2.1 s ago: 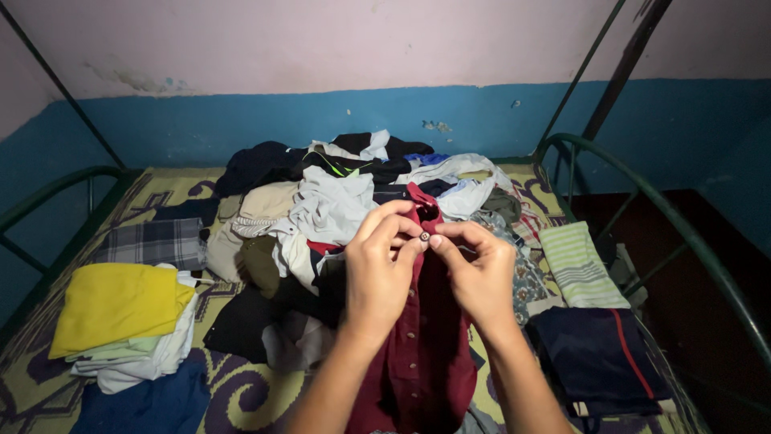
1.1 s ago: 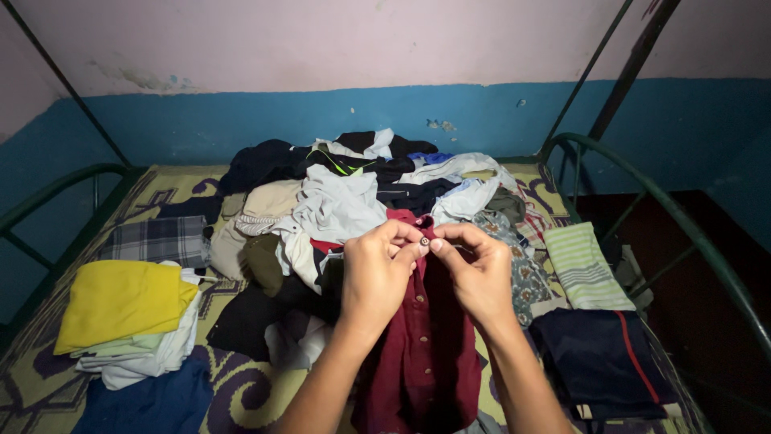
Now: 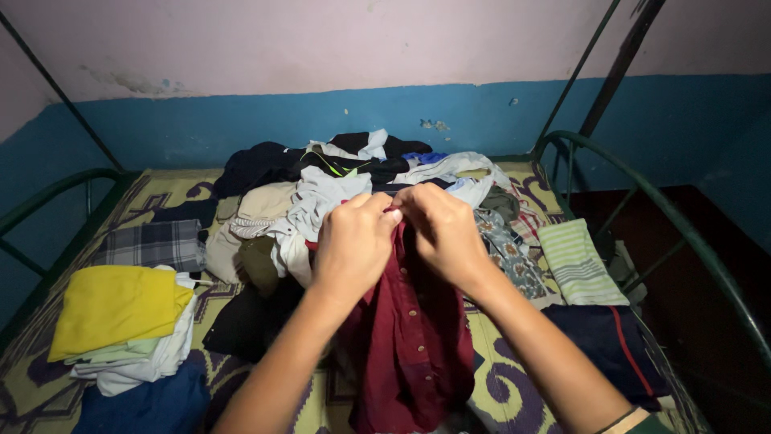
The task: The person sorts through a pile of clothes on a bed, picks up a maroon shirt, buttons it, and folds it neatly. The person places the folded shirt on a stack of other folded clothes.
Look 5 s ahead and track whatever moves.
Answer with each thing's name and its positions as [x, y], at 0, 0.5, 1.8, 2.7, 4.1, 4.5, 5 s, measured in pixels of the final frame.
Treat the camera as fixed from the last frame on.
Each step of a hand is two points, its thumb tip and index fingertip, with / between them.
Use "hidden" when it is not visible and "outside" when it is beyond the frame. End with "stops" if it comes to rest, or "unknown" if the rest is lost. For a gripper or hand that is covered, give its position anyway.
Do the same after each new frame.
maroon button-up shirt: [410, 321] [404, 323] [403, 312] [406, 303] [410, 320] [405, 322] [394, 314]
left hand: [395, 211]/[388, 209] [389, 206]/[396, 186] [400, 178]/[404, 171] [392, 229]/[387, 218] [399, 215]/[400, 210] [392, 211]/[393, 206] [382, 207]/[381, 199]
right hand: [411, 211]/[402, 200] [408, 212]/[399, 197] [403, 221]/[407, 212] [424, 230]/[422, 223] [418, 209]/[424, 202] [409, 210]/[413, 203] [395, 198]/[395, 196]

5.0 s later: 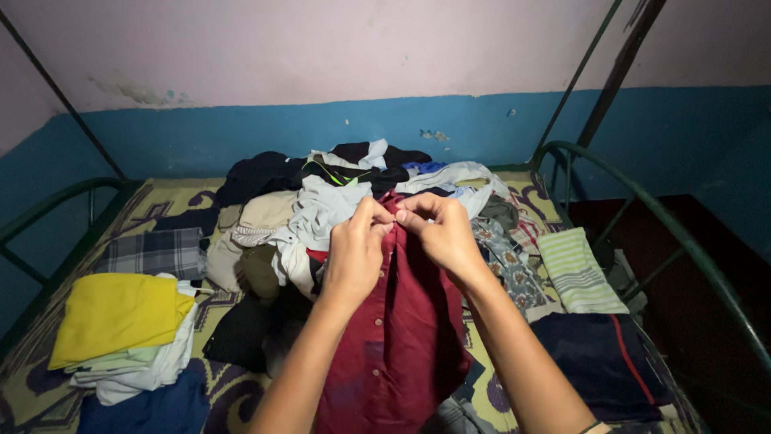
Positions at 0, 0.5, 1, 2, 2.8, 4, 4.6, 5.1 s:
maroon button-up shirt: [398, 328] [395, 327] [409, 335] [410, 346] [411, 346] [411, 321] [415, 327] [416, 331]
left hand: [384, 222]/[382, 214] [390, 221]/[385, 220] [387, 239]/[386, 215] [392, 233]/[381, 236] [400, 245]/[389, 228] [397, 207]/[394, 193] [382, 248]/[384, 229] [396, 265]/[400, 251]
right hand: [397, 213]/[397, 211] [399, 219]/[400, 212] [397, 239]/[394, 228] [403, 245]/[397, 229] [407, 242]/[401, 228] [425, 224]/[410, 214] [444, 242]/[453, 251] [431, 253]/[427, 245]

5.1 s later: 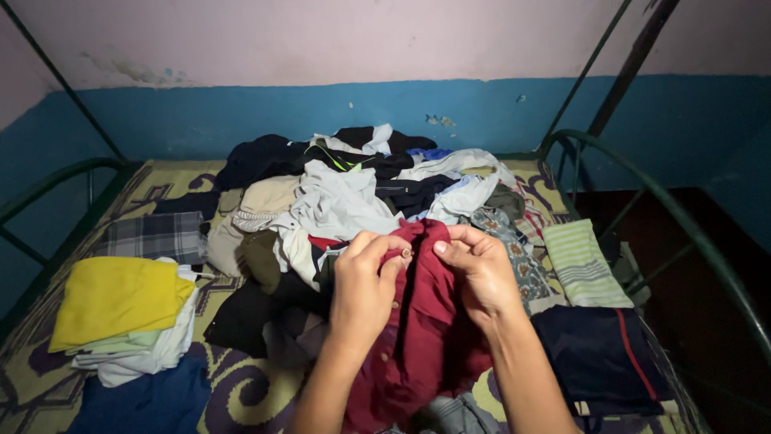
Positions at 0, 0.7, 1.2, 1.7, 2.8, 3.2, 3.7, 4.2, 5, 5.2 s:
maroon button-up shirt: [419, 323] [426, 337] [424, 327] [423, 333] [402, 335] [402, 340] [403, 338] [399, 337] [398, 317] [411, 308]
left hand: [400, 255]/[404, 241] [425, 262]/[422, 257] [418, 256]/[419, 250] [423, 266]/[416, 260] [400, 248]/[398, 220] [390, 246]/[393, 235] [397, 232]/[396, 227] [395, 220]/[389, 226] [398, 186]/[399, 171] [404, 224]/[389, 212]
right hand: [436, 243]/[433, 235] [434, 241]/[430, 249] [441, 243]/[437, 251] [428, 252]/[428, 259] [410, 247]/[404, 234] [416, 258]/[393, 238] [414, 236]/[407, 225] [409, 238]/[413, 210] [400, 241]/[396, 240] [414, 219]/[406, 221]

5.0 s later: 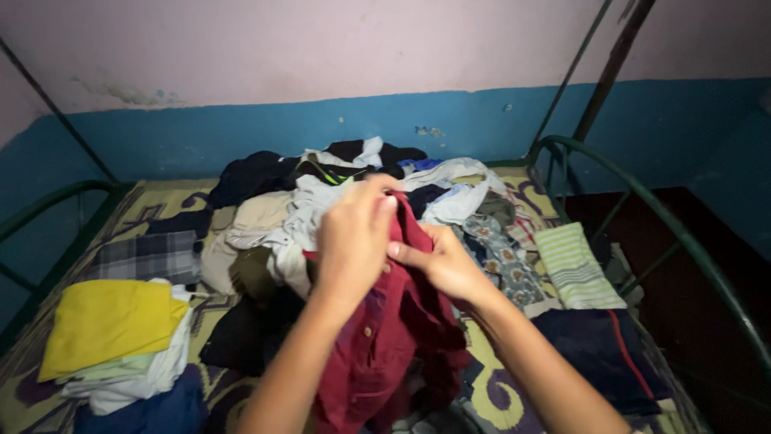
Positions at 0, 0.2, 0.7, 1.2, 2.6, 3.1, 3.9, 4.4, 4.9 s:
maroon button-up shirt: [392, 321] [404, 312] [412, 309] [413, 310] [421, 330] [420, 333] [413, 330] [400, 332] [399, 333]
left hand: [388, 194]/[390, 179] [396, 230]/[381, 220] [397, 238]/[388, 240] [378, 214]/[378, 203] [412, 243]/[406, 239] [415, 240]/[402, 239] [393, 246]/[393, 242] [375, 239]/[386, 240] [384, 236]/[386, 226]
right hand: [392, 247]/[389, 247] [406, 226]/[398, 228] [419, 233]/[408, 226] [454, 213]/[449, 219] [425, 240]/[421, 241] [423, 239]/[420, 233] [400, 245]/[406, 234] [385, 246]/[380, 234] [399, 237]/[398, 229]

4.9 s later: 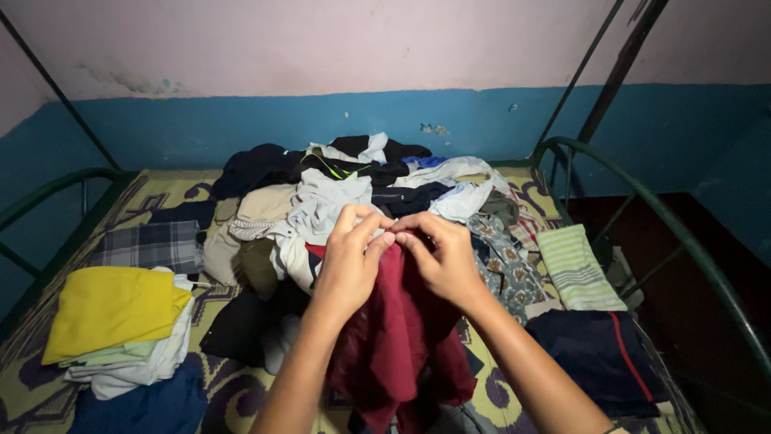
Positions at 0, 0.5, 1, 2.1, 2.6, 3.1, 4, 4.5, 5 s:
left hand: [388, 234]/[389, 224] [402, 235]/[391, 228] [391, 237]/[387, 226] [398, 244]/[399, 243] [399, 232]/[393, 228] [399, 233]/[396, 228] [398, 239]/[397, 217] [395, 225]/[388, 223] [387, 222]/[389, 219]

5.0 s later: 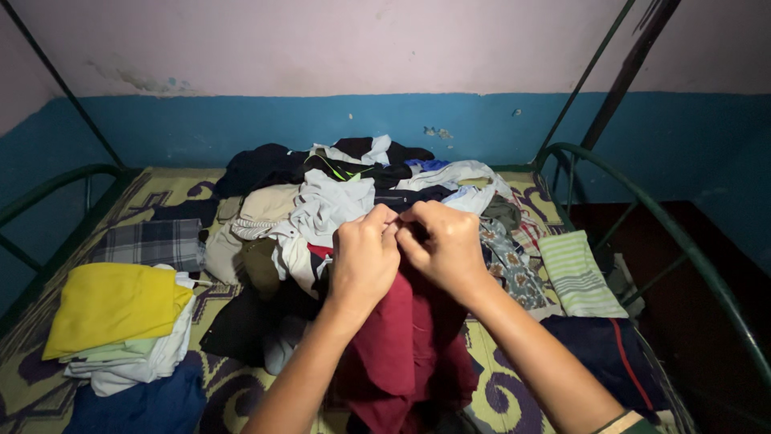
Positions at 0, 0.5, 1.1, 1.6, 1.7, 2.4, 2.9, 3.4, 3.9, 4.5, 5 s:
maroon button-up shirt: [405, 330] [408, 326] [413, 328] [412, 332] [413, 332] [407, 302] [403, 296] [418, 317] [428, 324] [432, 329] [439, 331]
left hand: [392, 223]/[394, 220] [402, 223]/[398, 215] [417, 233]/[409, 222] [399, 223]/[404, 212] [397, 223]/[404, 209] [393, 206]/[377, 200] [343, 198]/[341, 190] [390, 220]/[391, 215] [421, 243]/[425, 234] [427, 239]/[423, 234] [426, 236]/[423, 243]
right hand: [401, 227]/[409, 220] [413, 219]/[415, 215] [429, 241]/[435, 226] [422, 238]/[426, 228] [421, 240]/[422, 228] [425, 202]/[434, 202] [466, 232]/[476, 238] [419, 242]/[414, 238] [438, 233]/[435, 229] stops

